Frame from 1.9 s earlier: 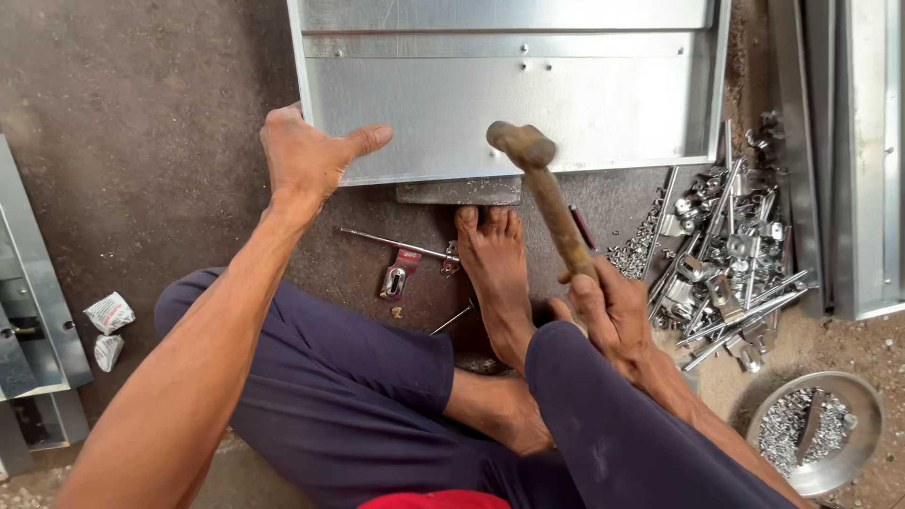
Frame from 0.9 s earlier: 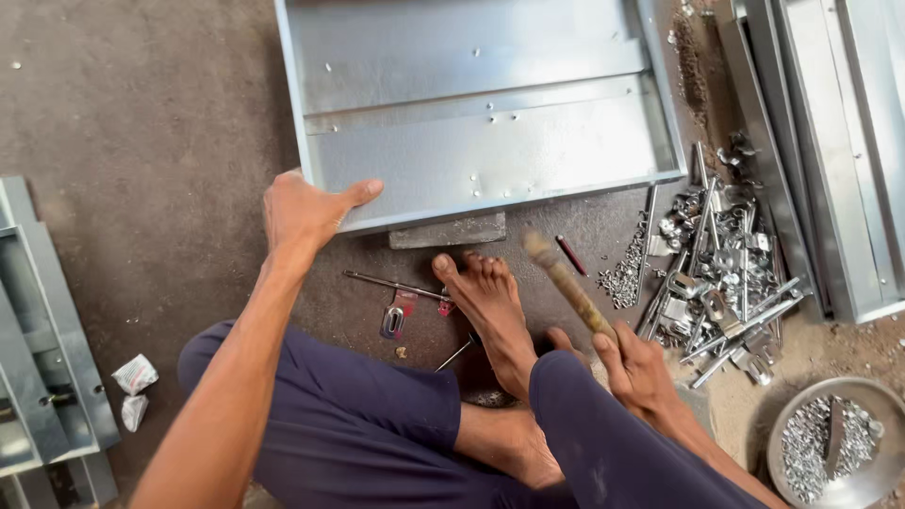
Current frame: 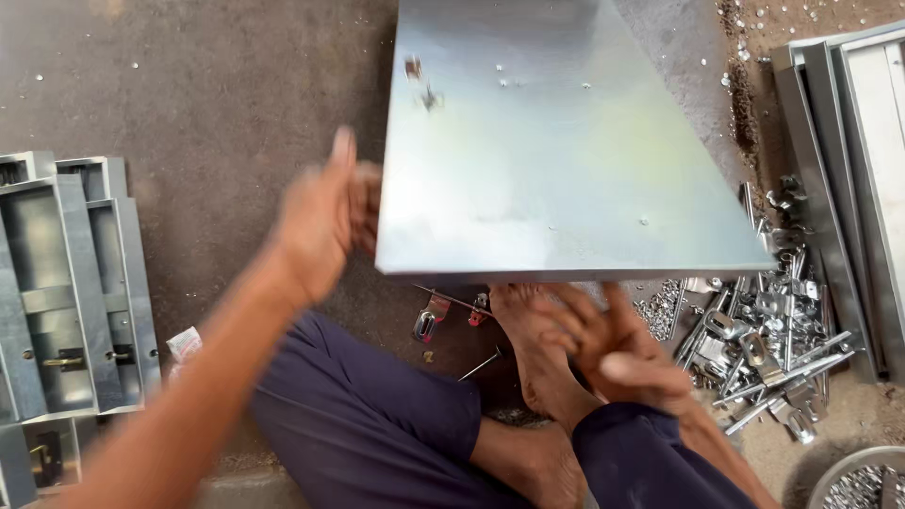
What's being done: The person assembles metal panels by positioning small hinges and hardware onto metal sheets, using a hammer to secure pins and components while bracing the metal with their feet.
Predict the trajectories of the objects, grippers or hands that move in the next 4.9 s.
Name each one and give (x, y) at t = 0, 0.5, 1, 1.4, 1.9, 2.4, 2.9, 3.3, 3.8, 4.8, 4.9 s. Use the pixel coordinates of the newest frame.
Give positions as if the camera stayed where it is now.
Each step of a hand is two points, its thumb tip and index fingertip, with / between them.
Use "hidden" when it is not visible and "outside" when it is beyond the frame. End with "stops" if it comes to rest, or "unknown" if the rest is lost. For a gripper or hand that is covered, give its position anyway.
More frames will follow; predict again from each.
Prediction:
sheet metal door panel: (523, 120) (523, 173) stops
wooden-handled hammer: (605, 336) (623, 353) stops
sliding bolt latch: (436, 305) (411, 286) (349, 227) (520, 194) (493, 158) (481, 162) (477, 161) (479, 162) (480, 164) (472, 172) (471, 170)
left hand: (363, 155)/(397, 194) (424, 294)/(440, 277) (358, 216)/(357, 204) (570, 201)/(574, 188) (535, 147)/(536, 142) (498, 160)/(502, 146) (499, 157)/(495, 144) (504, 158)/(497, 146) (501, 159)/(499, 145) stops
right hand: (573, 308)/(560, 303) (655, 256)/(630, 271) (704, 298)/(705, 277) (687, 329)/(676, 302) (674, 304)/(670, 296) (687, 277)/(681, 272) (696, 246)/(697, 244) (534, 130)/(531, 130) (520, 107)/(519, 104) (507, 166)/(525, 140) (500, 170)/(511, 156)

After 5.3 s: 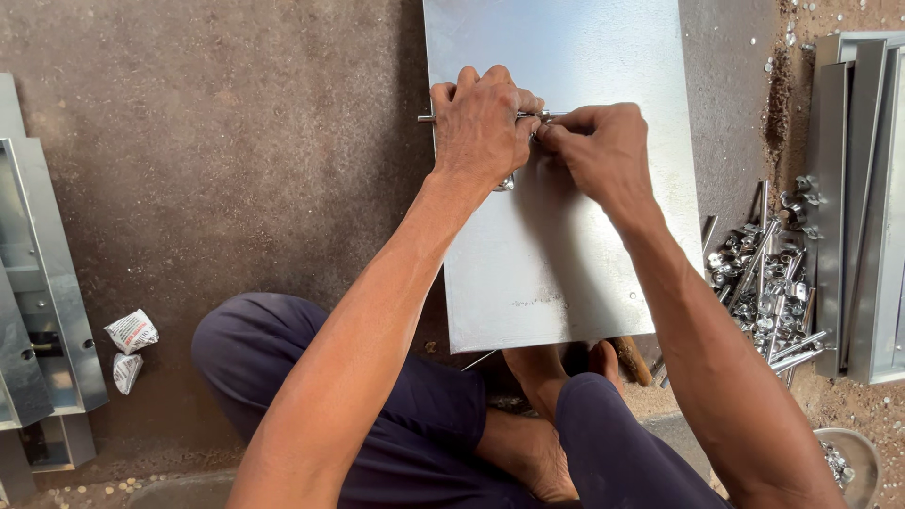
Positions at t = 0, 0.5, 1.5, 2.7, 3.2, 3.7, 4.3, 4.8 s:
sheet metal door panel: (563, 141) (562, 146) (515, 151) (457, 87) (468, 78) (455, 113) (465, 114) (491, 114)
wooden-handled hammer: (629, 355) (629, 355) (629, 355) (629, 355) (629, 355) (662, 344) (609, 190) (663, 174)
sliding bolt latch: (501, 127) (501, 132) (567, 294) (526, 202) (513, 191) (530, 271) (531, 259) hidden
rectangular metal block: hidden hidden hidden (566, 237) (592, 179) hidden hidden hidden
left hand: (534, 124)/(537, 107) (456, 143)/(429, 131) (515, 318)/(569, 291) (410, 150)/(467, 125) (424, 118)/(457, 98) (461, 181)/(485, 168) (462, 173)/(485, 160) unknown
right hand: (547, 131)/(552, 127) (553, 131)/(549, 105) (607, 232)/(577, 210) (500, 269)/(557, 183) (556, 172)/(582, 162) (692, 381)/(679, 379) (641, 265)/(628, 257) (636, 284)/(623, 300)

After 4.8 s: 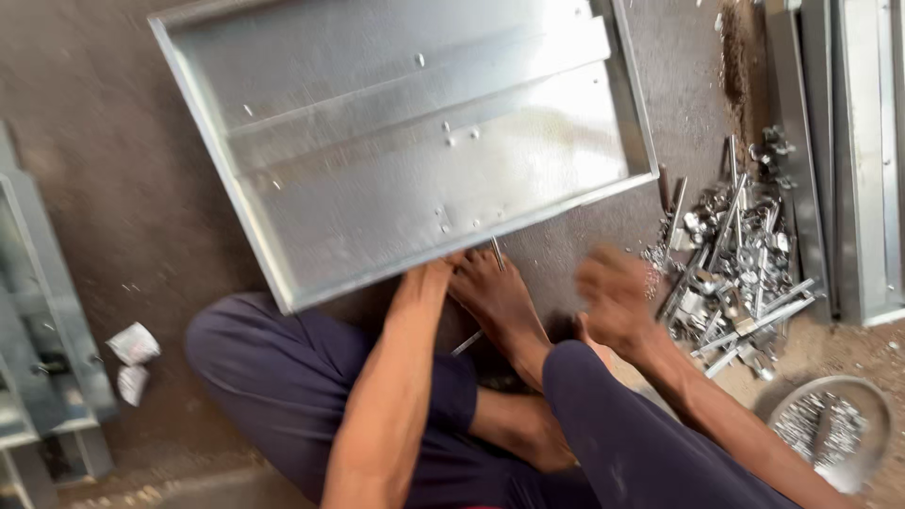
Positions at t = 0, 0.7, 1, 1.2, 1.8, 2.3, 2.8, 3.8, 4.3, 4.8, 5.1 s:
sheet metal door panel: (428, 128) (466, 122) (468, 123) (470, 123) (467, 104) (476, 97) (483, 100) outside outside outside hidden
wooden-handled hammer: (579, 160) (651, 122) (671, 108) (662, 104) (664, 85) (556, 183) (812, 258) (577, 260) (596, 322) stops
sliding bolt latch: hidden hidden hidden hidden (541, 246) (538, 236) (538, 236) outside hidden hidden hidden
sheet metal door panel: (874, 148) (874, 148) (874, 148) (874, 148) (874, 148) (874, 148) (874, 148) (874, 148) (874, 148) (874, 148) outside
right hand: (588, 265)/(582, 282) (613, 217)/(647, 192) (610, 211)/(645, 204) (615, 206)/(644, 198) (601, 195)/(627, 180) (590, 247)/(582, 262) (603, 241)/(602, 272) (597, 307)/(617, 290) (605, 295)/(611, 290) (649, 271)/(647, 261) (847, 169)/outside

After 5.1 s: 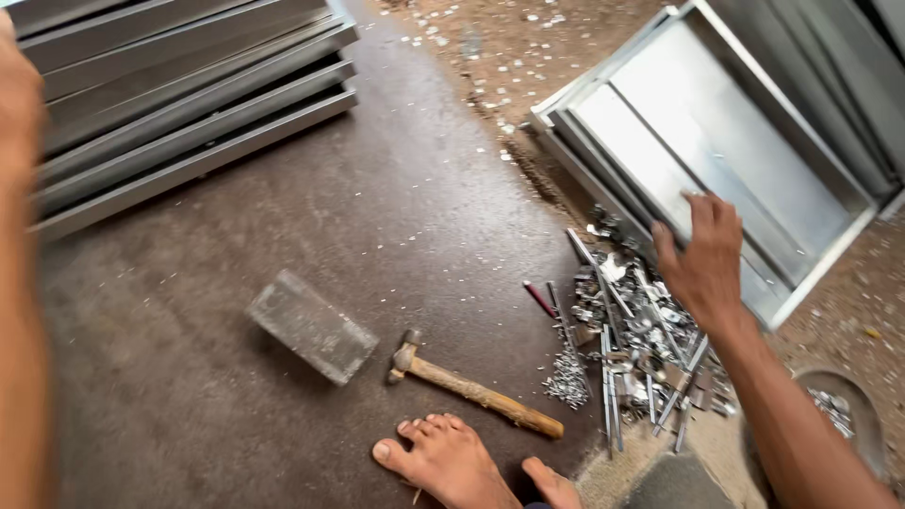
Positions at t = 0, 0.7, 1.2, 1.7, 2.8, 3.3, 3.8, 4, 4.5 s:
wooden-handled hammer: (474, 393) (474, 393) (474, 393) (474, 393) (474, 393) (474, 393) (474, 393) (474, 393) (620, 442)
rectangular metal block: (312, 327) (312, 327) (369, 424) (369, 446) hidden hidden hidden hidden hidden
sheet metal door panel: (714, 156) (616, 138) (321, 289) (339, 309) (335, 339) stops
left hand: (175, 66)/(61, 6) (408, 403)/(373, 323) (221, 431)/(244, 417) (290, 458)/(292, 441) (579, 395)/(560, 346) (558, 392)/(542, 356) (574, 352)/(558, 320) (563, 378)/(567, 354) (526, 393)/(529, 380)
right hand: (653, 233)/(684, 202) (399, 469)/(396, 422) (370, 485)/(364, 403) (419, 443)/(411, 395) (594, 364)/(586, 346) (572, 275)/(578, 271) (617, 317)/(614, 313) (603, 364)/(592, 358) (630, 473)/(622, 454)

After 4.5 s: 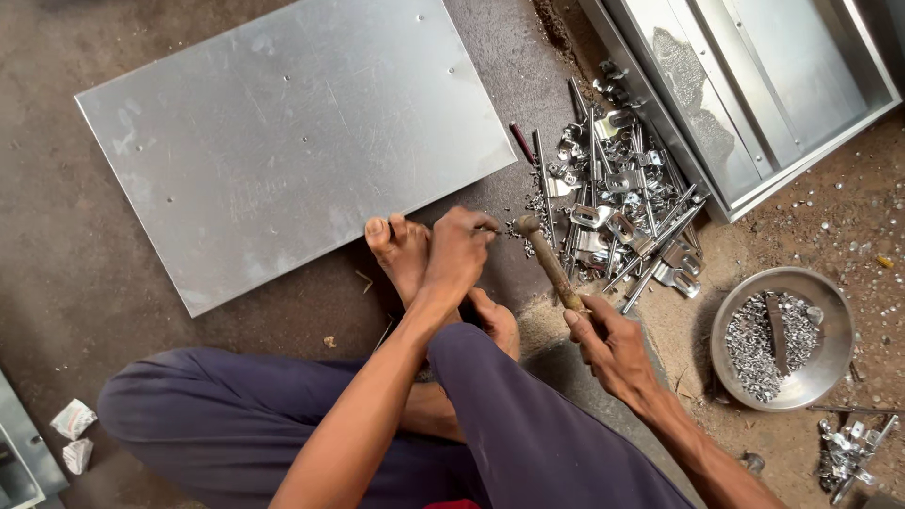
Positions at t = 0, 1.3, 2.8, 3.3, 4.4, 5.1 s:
wooden-handled hammer: (556, 276) (558, 327) stops
sliding bolt latch: hidden hidden (404, 168) (354, 248) (373, 266) (341, 180)
small metal guide bracket: hidden hidden (379, 213) (367, 286) (387, 298) (336, 192)
small metal guide bracket: hidden hidden (255, 141) (323, 182) (340, 228) (340, 147)
left hand: (485, 235)/(490, 223) (503, 219)/(513, 220) (286, 172)/(282, 155) (304, 183)/(316, 169) (316, 225)/(319, 195) (322, 248)/(324, 233)
right hand: (566, 317)/(566, 305) (540, 195)/(543, 179) (429, 192)/(413, 193) (375, 229)/(381, 254) (391, 247)/(399, 272) (360, 195)/(352, 192)

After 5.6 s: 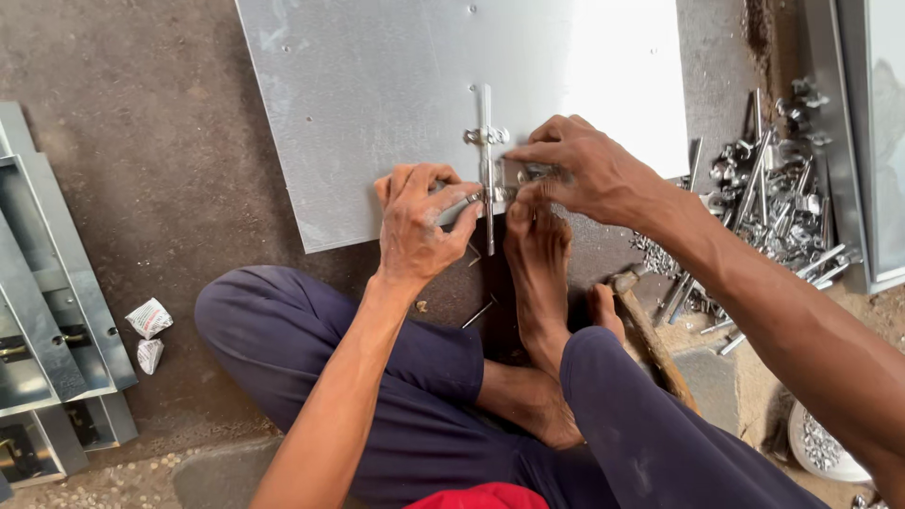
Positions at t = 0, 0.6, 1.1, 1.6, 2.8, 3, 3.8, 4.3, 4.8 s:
small metal guide bracket: (486, 136) (480, 132) (480, 132) (482, 94) (472, 94) (472, 96) (472, 98) (470, 102) (466, 106)
dark red marker pen: hidden hidden hidden hidden (527, 194) (519, 195) (487, 198) (504, 92) (478, 101)
left hand: (474, 207)/(475, 190) (479, 207)/(479, 196) (469, 161)/(461, 151) (476, 100)/(450, 81) (492, 175)/(471, 82) (493, 173)/(472, 83) (493, 174)/(472, 82) (494, 181)/(473, 89) (477, 177)/(459, 74)
right hand: (526, 197)/(506, 164) (534, 198)/(521, 158) (547, 190)/(520, 156) (540, 209)/(519, 163) (517, 203)/(515, 184) (512, 202)/(508, 183) (489, 202)/(484, 184) (496, 93)/(493, 86) (473, 105)/(469, 94)

